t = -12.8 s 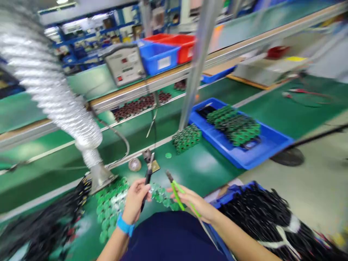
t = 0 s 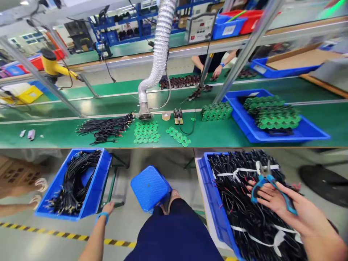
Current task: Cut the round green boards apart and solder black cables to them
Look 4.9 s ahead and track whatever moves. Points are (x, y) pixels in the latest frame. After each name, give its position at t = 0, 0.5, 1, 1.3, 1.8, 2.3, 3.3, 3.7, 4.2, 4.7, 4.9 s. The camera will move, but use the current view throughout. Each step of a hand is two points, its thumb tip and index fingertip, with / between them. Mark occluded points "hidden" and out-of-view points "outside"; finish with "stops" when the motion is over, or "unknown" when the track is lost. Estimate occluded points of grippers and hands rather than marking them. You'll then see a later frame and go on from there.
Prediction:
soldering iron: (181, 120) (181, 120) (182, 123) (196, 119) (187, 109) (189, 114) stops
blue-handled needle-nose pliers: hidden hidden (246, 138) (223, 114) (202, 93) (202, 101) (206, 103) (205, 101) (205, 103) (207, 102) (208, 105)
metal soldering tip sleeve: hidden hidden hidden (212, 100) (201, 89) (198, 94) (203, 90) (202, 93) (203, 91) (203, 92) (206, 93)

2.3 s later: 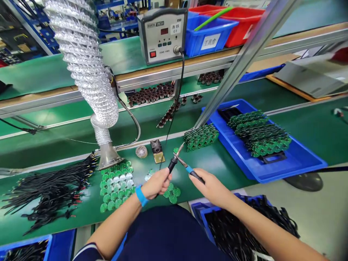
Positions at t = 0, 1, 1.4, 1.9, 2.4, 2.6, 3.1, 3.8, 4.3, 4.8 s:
soldering iron: (171, 166) (173, 169) (173, 167) (172, 176) (173, 170) (176, 176) (176, 172) (175, 167) (175, 176) (168, 167)
blue-handled needle-nose pliers: (190, 170) (195, 170) (194, 173) (195, 177) (199, 176) (201, 177) (202, 173) (205, 173) (204, 177) (204, 174)
metal soldering tip sleeve: (180, 149) (188, 153) (186, 153) (190, 162) (188, 156) (194, 162) (193, 157) (192, 152) (196, 162) (184, 151)
left hand: (168, 168)/(170, 181) (166, 169)/(175, 175) (169, 177)/(172, 168) (162, 180)/(172, 186) (167, 182)/(169, 175) (168, 181)/(177, 188) (173, 183)/(173, 175) (171, 178)/(175, 170) (169, 181)/(179, 191) (167, 179)/(167, 172)
right hand: (190, 175)/(194, 183) (194, 177)/(188, 175) (195, 178)/(194, 184) (194, 183)/(189, 182) (200, 182)/(198, 187) (200, 182)/(199, 185) (203, 179)/(201, 184) (206, 179)/(204, 184) (205, 181)/(205, 185) (205, 181)/(208, 188)

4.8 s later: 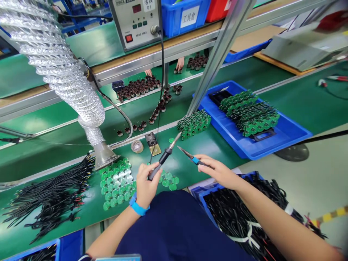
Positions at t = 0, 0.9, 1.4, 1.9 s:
soldering iron: (163, 159) (162, 171) (156, 172) (163, 173)
blue-handled needle-nose pliers: (196, 160) (193, 161) (199, 163) (192, 167)
metal soldering tip sleeve: (176, 141) (182, 149) (190, 156) (184, 152)
left hand: (160, 170)/(160, 164) (151, 176)/(160, 185) (151, 177)/(156, 180) (157, 181)/(159, 181)
right hand: (197, 167)/(201, 173) (194, 167)/(194, 169) (195, 162)/(199, 166) (194, 168)/(196, 177)

